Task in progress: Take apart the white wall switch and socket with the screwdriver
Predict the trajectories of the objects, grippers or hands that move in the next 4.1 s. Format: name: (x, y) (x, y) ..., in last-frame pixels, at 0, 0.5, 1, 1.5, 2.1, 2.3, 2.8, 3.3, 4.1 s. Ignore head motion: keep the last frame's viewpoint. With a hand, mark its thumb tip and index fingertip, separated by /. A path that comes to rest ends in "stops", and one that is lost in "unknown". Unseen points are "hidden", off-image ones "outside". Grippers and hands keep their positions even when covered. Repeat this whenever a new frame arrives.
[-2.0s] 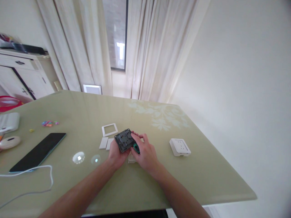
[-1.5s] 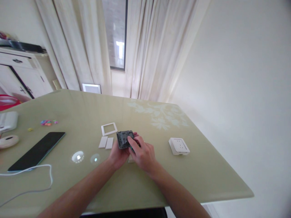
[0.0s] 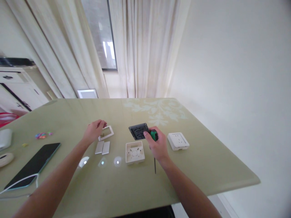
dark grey switch module: (139, 131) (127, 127) (120, 127) stops
green-handled screwdriver: (154, 138) (151, 145) (148, 138) (154, 134) (177, 134) (158, 139) (142, 141) (141, 147) (149, 124)
white open switch back box: (135, 152) (135, 152) (135, 152) (124, 148) (112, 140) stops
white wall socket: (178, 141) (178, 141) (178, 141) (178, 141) (168, 143) (141, 153) (138, 157) (140, 161) (141, 160)
white socket cover frame: (179, 140) (179, 140) (179, 140) (179, 140) (169, 142) (141, 152) (138, 157) (140, 160) (142, 131)
left hand: (108, 120)/(108, 123) (125, 125)/(124, 125) (120, 124)/(119, 123) (125, 155)/(129, 143) (137, 154)/(138, 138) (143, 167)/(141, 141) (135, 169)/(137, 145) (135, 171)/(137, 146) (135, 168)/(135, 142)
right hand: (145, 132)/(147, 134) (142, 132)/(141, 132) (143, 137)/(142, 137) (148, 133)/(147, 133) (170, 135)/(171, 136) (150, 139)/(151, 140) (133, 152)/(136, 141) (140, 152)/(141, 150) (144, 127)/(144, 127)

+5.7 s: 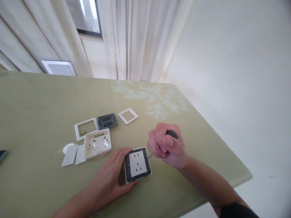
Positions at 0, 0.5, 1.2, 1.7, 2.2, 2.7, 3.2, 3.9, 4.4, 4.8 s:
green-handled screwdriver: (170, 137) (168, 130) (168, 131) (164, 143) (170, 153) (177, 163) (183, 164) (185, 176) (176, 178) (162, 162)
right hand: (162, 138)/(163, 150) (162, 129)/(165, 144) (161, 132)/(165, 146) (170, 126)/(165, 143) (158, 135)/(166, 150) (199, 213)/(177, 172) (188, 203)/(185, 173) (195, 191)/(201, 211) outside/(183, 209) (162, 156)/(161, 185)

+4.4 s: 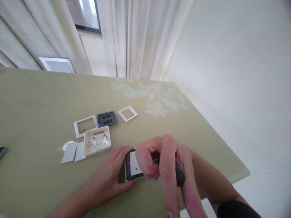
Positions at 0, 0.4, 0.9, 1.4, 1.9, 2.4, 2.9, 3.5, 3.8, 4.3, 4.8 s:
green-handled screwdriver: (176, 174) (162, 158) (170, 150) (168, 157) (162, 150) (160, 147) (154, 141) (153, 150) (154, 148) (146, 139) (151, 144)
white wall socket: (135, 164) (134, 164) (138, 163) (138, 163) (138, 163) (138, 163) (139, 165) (138, 166) (139, 166) (139, 165) (139, 173)
left hand: (132, 176)/(137, 152) (133, 177)/(137, 151) (131, 176)/(137, 151) (132, 176)/(136, 150) (131, 176)/(137, 151) (131, 176)/(136, 152) (131, 177)/(137, 152) (131, 176)/(137, 153) (132, 178)/(137, 152) (131, 177)/(137, 151) (133, 180)/(138, 159)
right hand: outside/(183, 205) (162, 152)/(161, 181) (198, 183)/(167, 160) (196, 171)/(155, 159) (183, 174)/(154, 148) (189, 165)/(152, 145) (165, 124)/(148, 143) (164, 134)/(141, 162) (166, 143)/(143, 153) (157, 139)/(141, 132) (166, 130)/(139, 144)

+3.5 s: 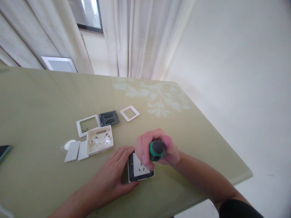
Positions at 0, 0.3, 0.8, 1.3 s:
green-handled screwdriver: (157, 150) (158, 148) (150, 140) (155, 144)
white wall socket: (140, 166) (141, 166) (141, 165) (142, 173)
right hand: (168, 134)/(145, 162) (170, 143)/(147, 154) (162, 139)/(145, 132) (170, 130)/(144, 144)

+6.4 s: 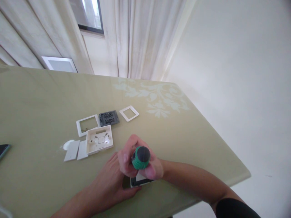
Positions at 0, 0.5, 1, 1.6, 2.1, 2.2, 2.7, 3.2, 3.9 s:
green-handled screwdriver: (141, 157) (133, 162) (134, 156) (136, 155) (134, 157) (137, 154) (140, 152) (138, 152) (142, 145)
white wall socket: (140, 179) (140, 179) (140, 178) (141, 177) (140, 178) (139, 178) (140, 177) (141, 173) (143, 171)
right hand: (149, 173)/(127, 160) (142, 160)/(121, 154) (150, 150)/(125, 159) (145, 163)/(124, 156) (148, 161)/(120, 163) (149, 165)/(126, 153) (148, 163)/(128, 154) (148, 153)/(127, 156) (152, 138)/(130, 148)

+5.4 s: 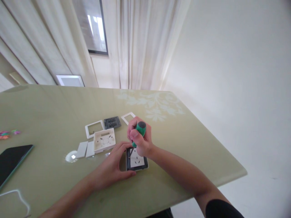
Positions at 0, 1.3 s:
green-handled screwdriver: (139, 133) (127, 139)
right hand: (129, 132)/(131, 135) (123, 143)/(128, 139)

